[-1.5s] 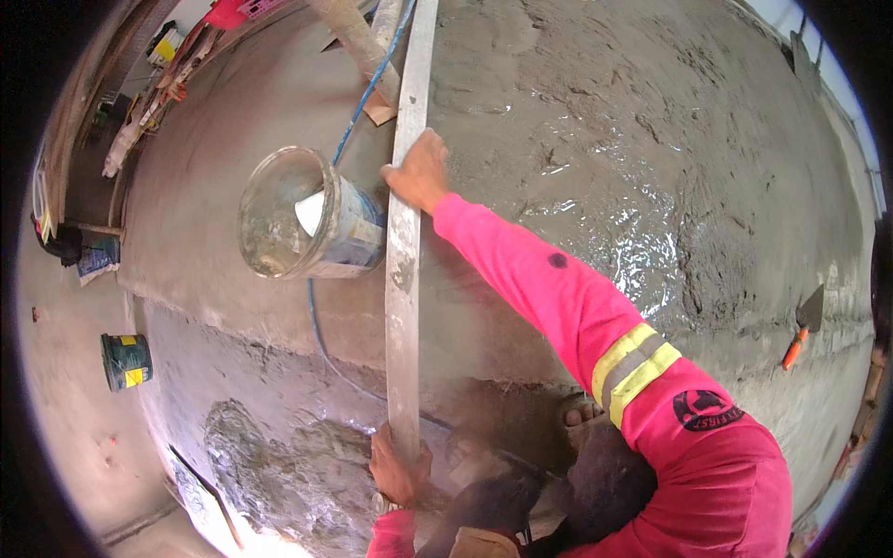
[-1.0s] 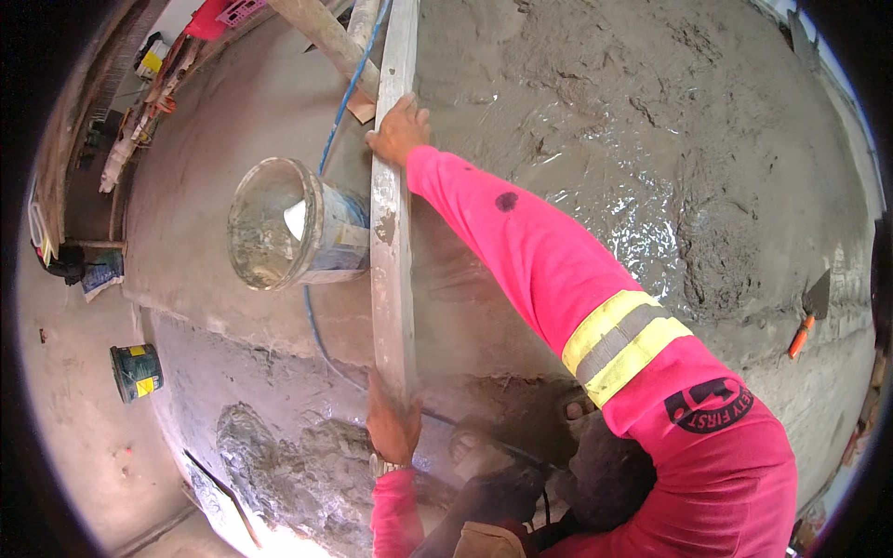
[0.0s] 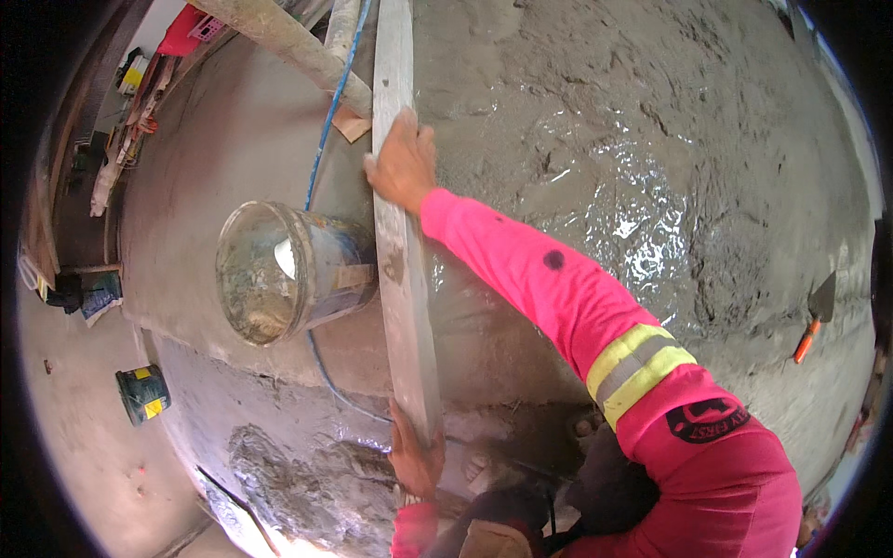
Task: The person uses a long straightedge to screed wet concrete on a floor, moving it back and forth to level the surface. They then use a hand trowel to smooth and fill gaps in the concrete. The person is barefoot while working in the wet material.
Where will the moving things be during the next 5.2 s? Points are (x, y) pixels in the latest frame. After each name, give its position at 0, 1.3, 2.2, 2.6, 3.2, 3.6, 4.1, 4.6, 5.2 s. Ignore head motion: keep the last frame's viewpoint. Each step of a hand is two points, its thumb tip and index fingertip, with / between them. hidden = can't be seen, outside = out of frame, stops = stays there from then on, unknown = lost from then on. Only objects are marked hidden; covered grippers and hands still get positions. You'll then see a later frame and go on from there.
long metal straightedge: (396, 230) (435, 190) (463, 183) (477, 214) (442, 258) (438, 297) (429, 296) (399, 271) (395, 281)
left hand: (436, 430)/(390, 399) (465, 402)/(415, 362) (488, 400)/(439, 360) (501, 422)/(455, 390) (478, 458)/(433, 435) (470, 477)/(427, 456) (470, 472)/(426, 455) (439, 445)/(391, 422) (422, 430)/(377, 398)
right hand: (370, 162)/(410, 111) (407, 112)/(443, 74) (436, 110)/(472, 75) (454, 135)/(492, 93) (412, 196)/(455, 138) (411, 232)/(450, 172) (399, 234)/(435, 176) (369, 203)/(408, 150) (383, 262)/(371, 232)

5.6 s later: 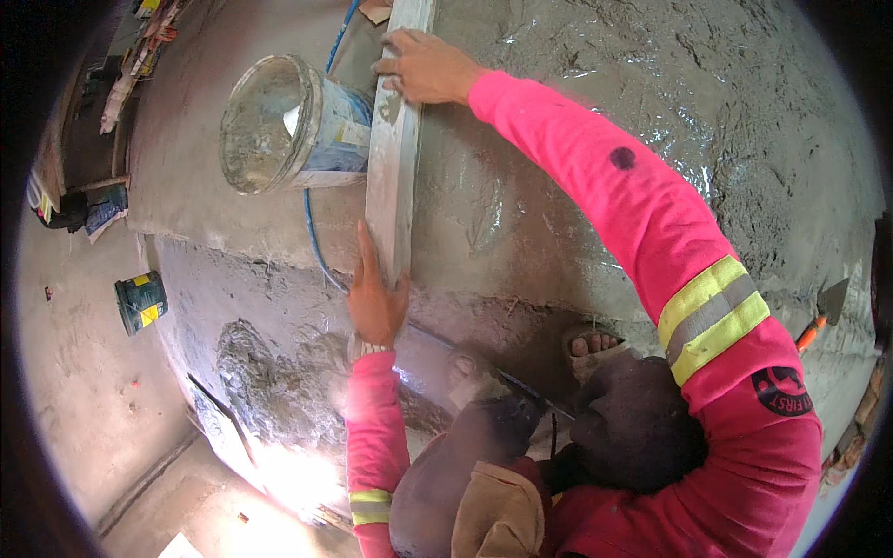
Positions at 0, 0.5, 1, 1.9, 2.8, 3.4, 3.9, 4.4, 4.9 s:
long metal straightedge: (395, 119) (405, 84) (409, 85) (437, 85) (461, 90) (483, 108) (493, 90) (504, 121) (513, 97)
left hand: (401, 272)/(358, 223) (402, 242)/(361, 183) (410, 247)/(365, 193) (430, 274)/(386, 217) (453, 287)/(410, 227) (477, 307)/(435, 251) (487, 290)/(445, 229) (493, 319)/(453, 266) (501, 317)/(459, 257)
right hand: (387, 84)/(376, 67) (397, 54)/(389, 39) (398, 56)/(394, 41) (419, 55)/(422, 47) (445, 56)/(449, 47) (469, 74)/(470, 59) (478, 54)/(478, 41) (484, 83)/(486, 67) (568, 75)/(567, 45)

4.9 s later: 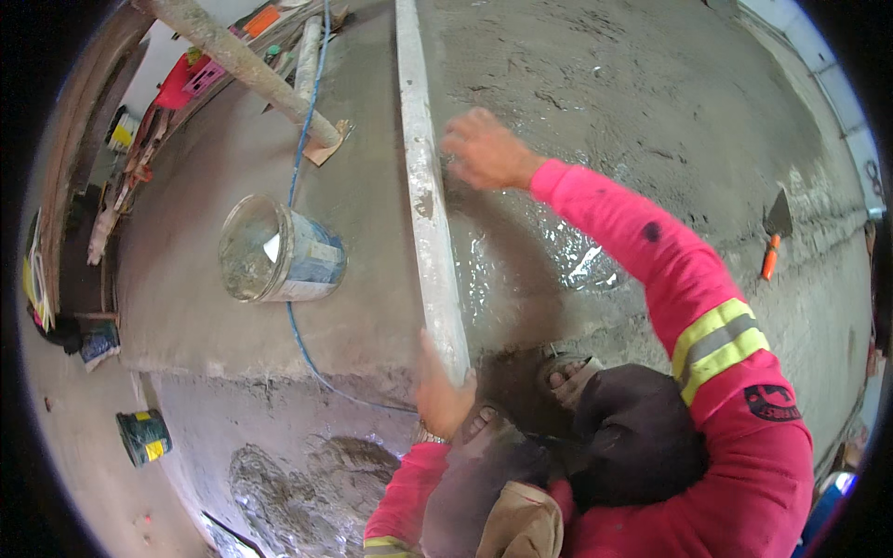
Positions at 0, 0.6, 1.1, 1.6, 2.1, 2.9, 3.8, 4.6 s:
orange-handled trowel: (776, 234) (776, 234) (776, 234) (776, 234) (776, 234) (772, 234) (506, 156) (522, 201)
left hand: (471, 373)/(420, 333) (485, 382)/(423, 342) (518, 500)/(467, 475) (850, 335)/(843, 331) (779, 330)/(775, 288) (527, 370)/(507, 357) (460, 349)/(414, 335) (463, 345)/(418, 328)
right hand: (455, 167)/(448, 145) (630, 88)/(621, 67) (651, 87)/(648, 76) (633, 108)/(629, 94) (678, 106)/(673, 93) (775, 219)/(770, 232) (526, 170)/(534, 166) (536, 211)/(538, 219)

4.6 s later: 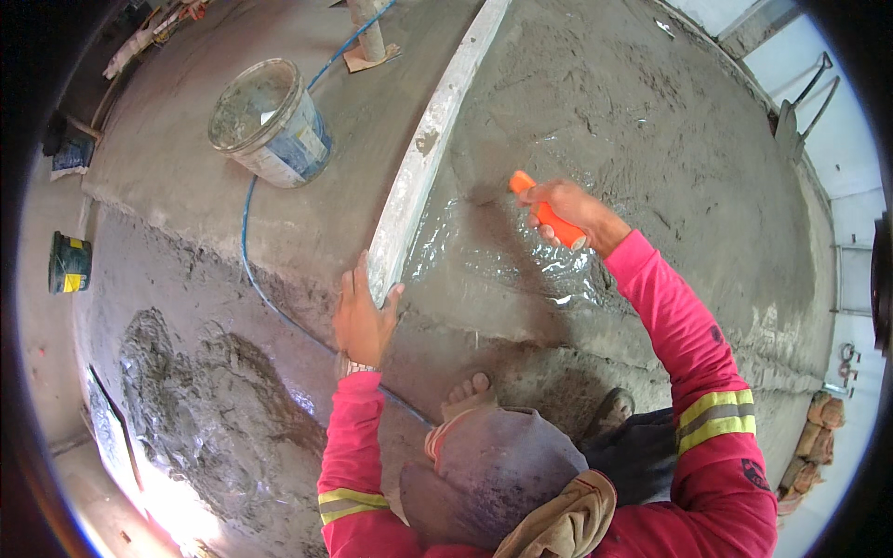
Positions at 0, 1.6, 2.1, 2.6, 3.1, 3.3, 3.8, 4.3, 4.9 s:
orange-handled trowel: (519, 181) (502, 244) (500, 264) (511, 332) (530, 267) (535, 242) (561, 160) (629, 161) (637, 112)
right hand: (527, 196)/(524, 206) (499, 270)/(495, 274) (497, 300)/(503, 300) (549, 350)/(551, 326) (556, 300)/(561, 277) (560, 272)/(566, 254) (574, 183)/(579, 175) (635, 190)/(642, 183) (615, 125)/(612, 127)

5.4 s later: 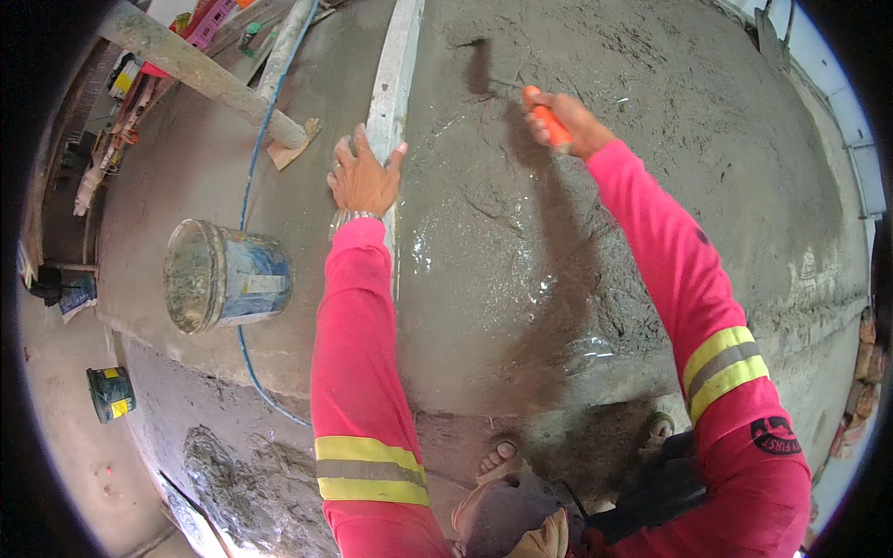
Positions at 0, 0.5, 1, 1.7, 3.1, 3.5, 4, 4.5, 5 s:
orange-handled trowel: (527, 93) (480, 45) (540, 39) (485, 2) (697, 122) (651, 149) (664, 135) outside (687, 87)
left hand: (402, 150)/(357, 129) (404, 156)/(358, 131) (401, 169)/(356, 140) (406, 169)/(362, 142) (400, 172)/(362, 148) (398, 169)/(362, 145) (403, 172)/(363, 149) (410, 172)/(370, 146) (402, 171)/(364, 148)
right hand: (530, 95)/(531, 104) (487, 48)/(491, 59) (534, 44)/(534, 56) (483, 5)/(486, 15) (695, 147)/(700, 155) (654, 183)/(660, 188) (667, 165)/(669, 171) outside (682, 109)/(686, 114)

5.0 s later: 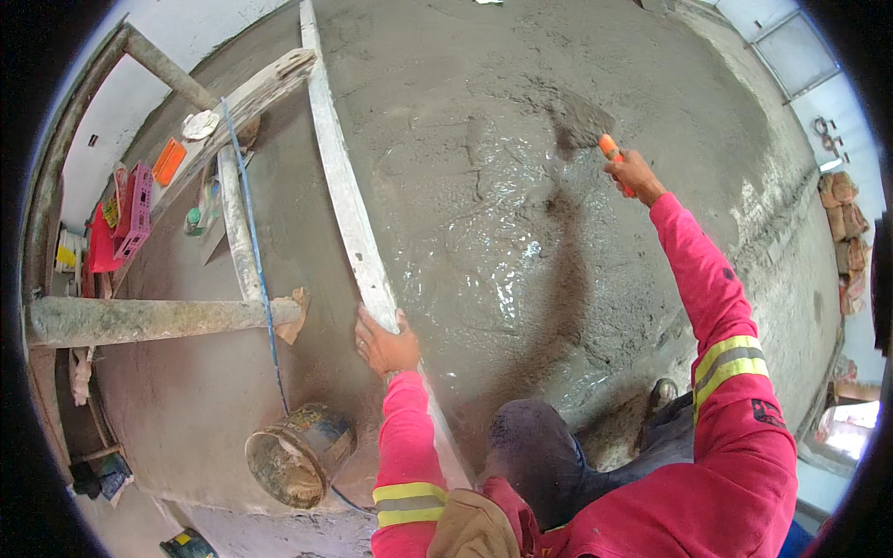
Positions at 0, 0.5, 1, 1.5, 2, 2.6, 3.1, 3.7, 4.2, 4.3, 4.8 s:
orange-handled trowel: (603, 139) (537, 175) (659, 210) (440, 18) (629, 195) (612, 274) (645, 230) (466, 13) (648, 239) (634, 239) (645, 219)
right hand: (603, 163)/(608, 165) (548, 203)/(550, 201) (635, 226)/(642, 226) (423, 44)/(426, 48) (619, 216)/(624, 214) (612, 297)/(613, 296) (626, 241)/(627, 244) (446, 31)/(451, 30) (637, 243)/(640, 245) (627, 248)/(630, 250) (621, 218)/(626, 222)

